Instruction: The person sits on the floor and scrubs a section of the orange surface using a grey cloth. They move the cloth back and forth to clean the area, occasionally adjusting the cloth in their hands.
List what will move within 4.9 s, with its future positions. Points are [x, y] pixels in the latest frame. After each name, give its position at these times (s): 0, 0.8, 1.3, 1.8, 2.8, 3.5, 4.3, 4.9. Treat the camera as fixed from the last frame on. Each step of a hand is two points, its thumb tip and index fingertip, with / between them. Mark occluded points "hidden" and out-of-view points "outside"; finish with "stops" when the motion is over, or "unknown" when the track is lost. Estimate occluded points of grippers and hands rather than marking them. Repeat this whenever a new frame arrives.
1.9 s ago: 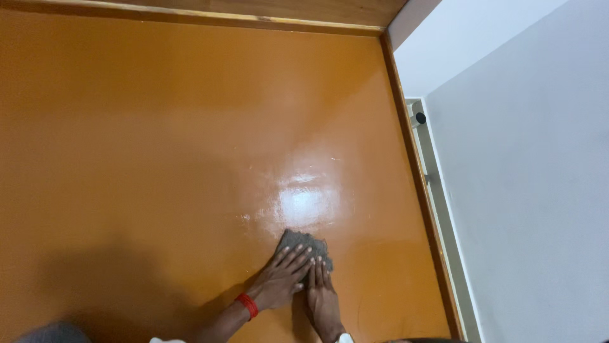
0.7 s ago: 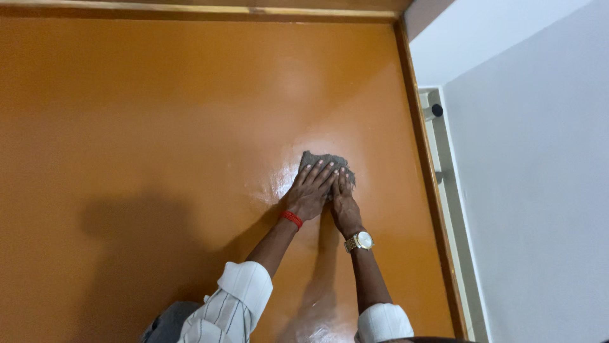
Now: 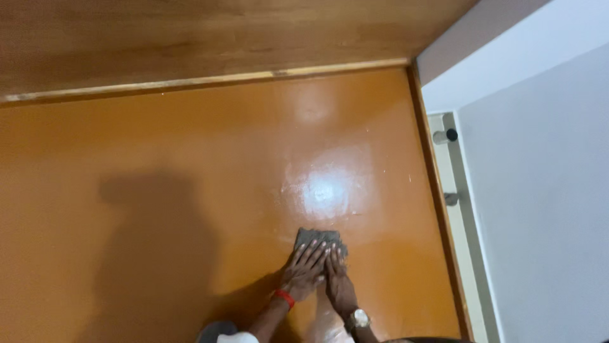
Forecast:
grey cloth: [320, 248] [321, 232] [344, 211] [370, 294] [397, 266] [379, 269] [368, 252] [353, 202]
left hand: [324, 276]/[327, 247] [325, 257]/[328, 233] [343, 228]/[349, 205] [356, 306]/[369, 288] [382, 277]/[405, 266] [368, 287]/[388, 268] [357, 277]/[371, 256] [342, 224]/[354, 203]
right hand: [330, 274]/[329, 252] [340, 255]/[333, 233] [358, 235]/[354, 213] [378, 321]/[375, 298] [399, 292]/[406, 274] [386, 296]/[390, 275] [377, 280]/[378, 256] [354, 224]/[360, 203]

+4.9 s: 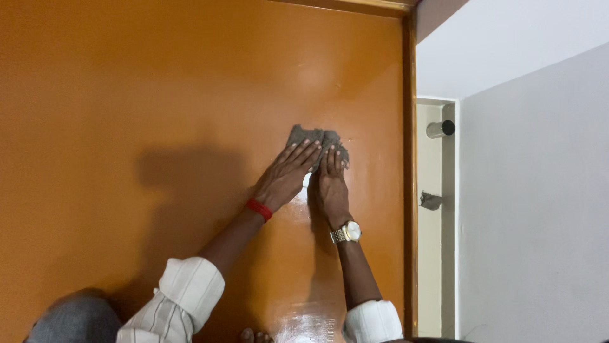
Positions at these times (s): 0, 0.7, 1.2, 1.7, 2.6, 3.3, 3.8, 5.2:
grey cloth: [317, 148] [292, 206] [272, 172] [264, 194] [239, 208] [212, 227] [214, 227] [206, 225]
left hand: [300, 171]/[317, 147] [273, 234]/[290, 211] [257, 198]/[268, 175] [249, 224]/[261, 196] [205, 182]/[210, 160] [168, 256]/[175, 216] [188, 255]/[182, 228] [162, 247]/[164, 230]
right hand: [317, 175]/[327, 151] [297, 236]/[303, 211] [284, 197]/[284, 172] [278, 223]/[277, 198] [255, 194]/[268, 182] [226, 180]/[254, 180] [224, 185]/[254, 186] [221, 188]/[251, 186]

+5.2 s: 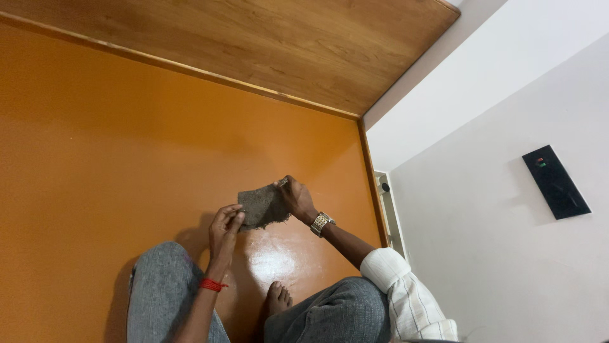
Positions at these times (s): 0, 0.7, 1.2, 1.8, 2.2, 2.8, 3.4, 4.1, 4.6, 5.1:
grey cloth: [264, 206] [261, 206] [261, 207] [267, 221] [265, 220] [271, 189] [279, 230] [296, 225] [307, 189] [293, 224]
left hand: [241, 216]/[240, 209] [238, 215]/[236, 212] [224, 211]/[232, 211] [252, 224]/[237, 208] [250, 232]/[255, 214] [266, 202]/[266, 187] [274, 244]/[278, 225] [289, 239]/[303, 223] [306, 198]/[316, 186] [288, 237]/[304, 221]
right hand: [276, 183]/[284, 188] [275, 183]/[283, 188] [274, 184]/[282, 191] [282, 215]/[279, 200] [279, 230]/[278, 212] [272, 201]/[271, 185] [279, 251]/[283, 231] [306, 243]/[305, 225] [315, 204]/[313, 193] [299, 241]/[305, 227]

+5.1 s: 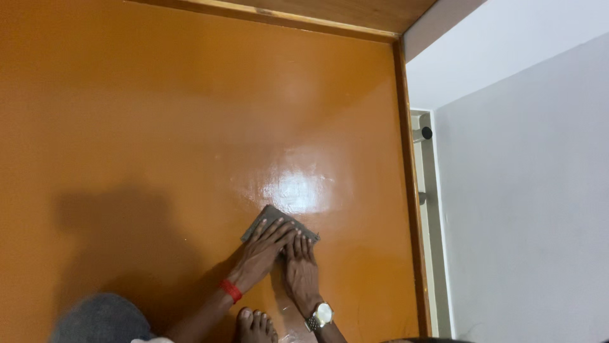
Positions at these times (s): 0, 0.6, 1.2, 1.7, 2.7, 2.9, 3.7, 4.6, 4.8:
grey cloth: [279, 231] [276, 216] [262, 239] [260, 239] [254, 236] [254, 193] [248, 214] [235, 247] [233, 256]
left hand: [270, 249]/[292, 228] [276, 233]/[288, 214] [223, 261]/[244, 238] [220, 258]/[238, 237] [234, 261]/[249, 236] [240, 213]/[251, 193] [235, 236]/[246, 214] [210, 274]/[219, 253] [196, 266]/[206, 249]
right hand: [286, 253]/[295, 233] [281, 238]/[284, 221] [275, 249]/[271, 225] [272, 264]/[264, 237] [252, 274]/[255, 245] [265, 225]/[258, 201] [245, 243]/[248, 221] [234, 275]/[232, 258] [243, 286]/[234, 262]

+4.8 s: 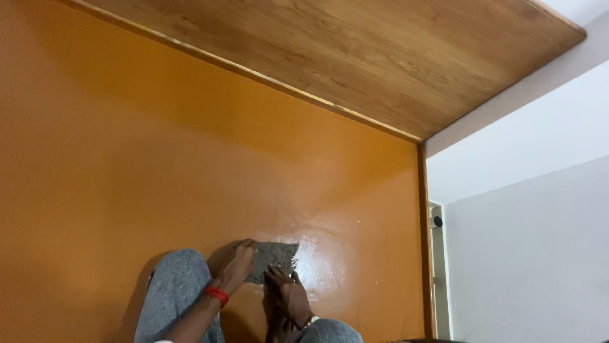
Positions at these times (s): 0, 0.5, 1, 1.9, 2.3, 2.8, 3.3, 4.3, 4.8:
grey cloth: [272, 261] [270, 260] [300, 212] [254, 208] [250, 212] [258, 202] [266, 196] [279, 255] [279, 244]
left hand: [244, 261]/[253, 249] [255, 252]/[252, 245] [291, 236]/[298, 224] [250, 210]/[247, 209] [243, 213]/[234, 201] [251, 217]/[242, 196] [259, 220]/[249, 184] [268, 248]/[269, 249] [272, 250]/[276, 248]
right hand: [273, 292]/[269, 269] [264, 286]/[268, 258] [309, 210]/[306, 207] [253, 207]/[257, 194] [259, 195]/[266, 183] [267, 193]/[270, 178] [267, 190]/[272, 180] [296, 252]/[293, 237] [290, 248]/[287, 238]

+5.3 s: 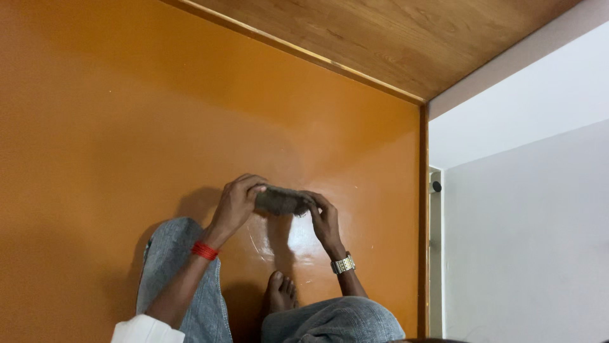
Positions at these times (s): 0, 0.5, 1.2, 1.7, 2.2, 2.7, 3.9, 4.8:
grey cloth: [283, 201] [274, 195] [282, 149] [303, 210] [301, 198] [279, 194] [258, 215] [271, 172]
left hand: [259, 188]/[263, 184] [251, 214]/[264, 200] [285, 162]/[284, 143] [304, 234]/[310, 212] [300, 221]/[303, 200] [280, 214]/[285, 195] [255, 240]/[268, 218] [270, 184]/[276, 171]
right hand: [307, 200]/[302, 191] [295, 229]/[288, 205] [289, 166]/[292, 148] [307, 235]/[315, 215] [302, 222]/[310, 203] [281, 218]/[289, 198] [255, 247]/[269, 225] [278, 203]/[279, 184]

